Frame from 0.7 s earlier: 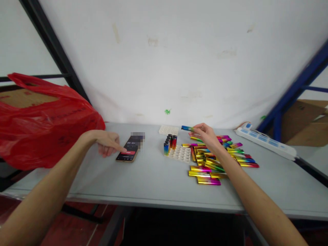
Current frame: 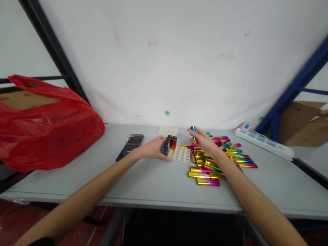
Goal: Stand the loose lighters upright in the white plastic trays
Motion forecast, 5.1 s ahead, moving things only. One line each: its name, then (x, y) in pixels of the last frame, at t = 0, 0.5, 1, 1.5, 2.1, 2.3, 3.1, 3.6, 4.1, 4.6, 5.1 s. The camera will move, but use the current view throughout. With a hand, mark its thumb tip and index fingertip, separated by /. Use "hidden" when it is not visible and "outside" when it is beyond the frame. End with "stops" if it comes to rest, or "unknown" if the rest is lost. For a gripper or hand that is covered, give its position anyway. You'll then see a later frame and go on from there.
blue and gold lighter: (194, 133) (191, 136) (190, 138) (180, 141) (175, 144) stops
green and gold lighter: hidden hidden hidden hidden (197, 141) (197, 141) (196, 140) (194, 131) (192, 137) (191, 135) (192, 138)
right hand: (189, 131)/(189, 131) (183, 133)/(191, 143) (183, 136)/(189, 144) (177, 142)/(182, 148) (173, 147)/(176, 147) (172, 150)/(178, 151) (194, 142)/(191, 139) (192, 130)/(188, 130) (187, 134)/(191, 137) (184, 134)/(191, 142) (184, 135)/(191, 143)

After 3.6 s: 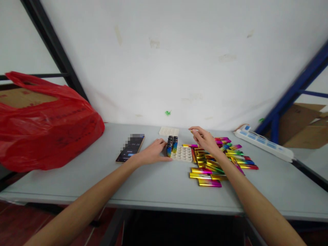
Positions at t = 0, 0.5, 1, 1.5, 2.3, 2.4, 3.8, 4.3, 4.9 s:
green and gold lighter: (195, 132) (193, 137) (193, 135) (193, 139) (176, 149) stops
green and gold lighter: (204, 134) (204, 134) (204, 134) (204, 134) (204, 134) (204, 134) (201, 135) (196, 134) (189, 139)
right hand: (193, 131)/(189, 130) (188, 134)/(192, 138) (185, 134)/(192, 143) (186, 136)/(192, 144) (175, 147)/(183, 152) (175, 148)/(182, 152) (198, 135)/(198, 135) (189, 133)/(193, 134) (181, 136)/(189, 146)

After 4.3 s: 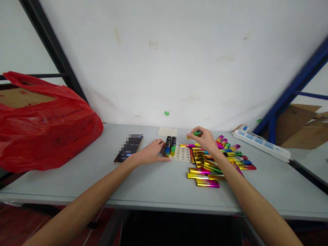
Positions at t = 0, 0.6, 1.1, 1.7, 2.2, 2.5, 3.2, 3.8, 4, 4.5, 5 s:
green and gold lighter: (194, 135) (187, 139) (186, 140) (174, 151) stops
green and gold lighter: hidden (204, 141) (204, 141) (204, 141) (204, 141) (202, 139) (199, 135) (193, 134) (191, 136) (189, 140) (185, 137)
right hand: (187, 133)/(191, 135) (179, 137)/(187, 146) (179, 138)/(183, 146) (173, 149)/(180, 154) (172, 153)/(178, 155) (183, 143)/(186, 147) (195, 135)/(195, 134) (187, 136)/(190, 138) (188, 133)/(188, 137) (187, 132)/(191, 146) (184, 134)/(179, 139)

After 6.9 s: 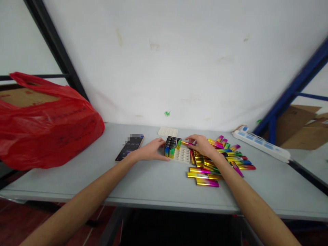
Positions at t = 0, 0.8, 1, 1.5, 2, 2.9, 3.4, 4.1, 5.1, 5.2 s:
magenta and gold lighter: (188, 143) (190, 138) (191, 138) (191, 135) (190, 136) (192, 137) (194, 134) (194, 137) (182, 143) (181, 145)
right hand: (188, 145)/(185, 141) (190, 140)/(187, 138) (190, 140)/(188, 138) (190, 138)/(189, 135) (190, 139)/(188, 137) (188, 135)/(191, 139) (188, 131)/(192, 140) (185, 133)/(193, 143) (180, 142)/(184, 147) (179, 145)/(183, 148)

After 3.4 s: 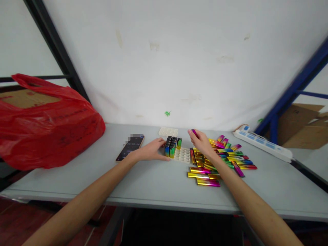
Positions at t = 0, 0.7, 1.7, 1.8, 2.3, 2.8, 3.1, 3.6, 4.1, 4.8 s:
magenta and gold lighter: (195, 133) (194, 136) (182, 143) (181, 145) (178, 145) stops
blue and gold lighter: hidden hidden hidden hidden hidden (200, 132) (197, 132) (193, 134) (195, 132) (192, 136)
right hand: (188, 131)/(192, 140) (185, 133)/(193, 143) (180, 142)/(185, 147) (179, 145)/(183, 148) (194, 136)/(193, 138) (197, 133)/(195, 130) (193, 131)/(191, 130) (190, 134)/(191, 133) (190, 130)/(192, 138) (186, 134)/(189, 142)

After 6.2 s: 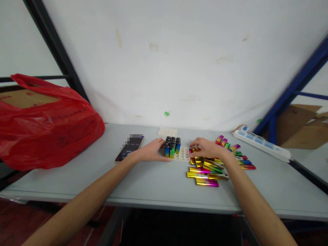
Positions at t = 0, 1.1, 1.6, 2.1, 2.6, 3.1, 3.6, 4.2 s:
red and gold lighter: (194, 150) (191, 133) (191, 140) (188, 138) (179, 146) stops
pink and gold lighter: hidden hidden hidden hidden hidden hidden (210, 144) (208, 134)
right hand: (190, 156)/(190, 148) (188, 134)/(188, 137) (184, 138)/(190, 145) (182, 138)/(184, 143) (177, 147)/(183, 151) (194, 137)/(195, 141) (211, 142)/(206, 142) (205, 136)/(205, 134)

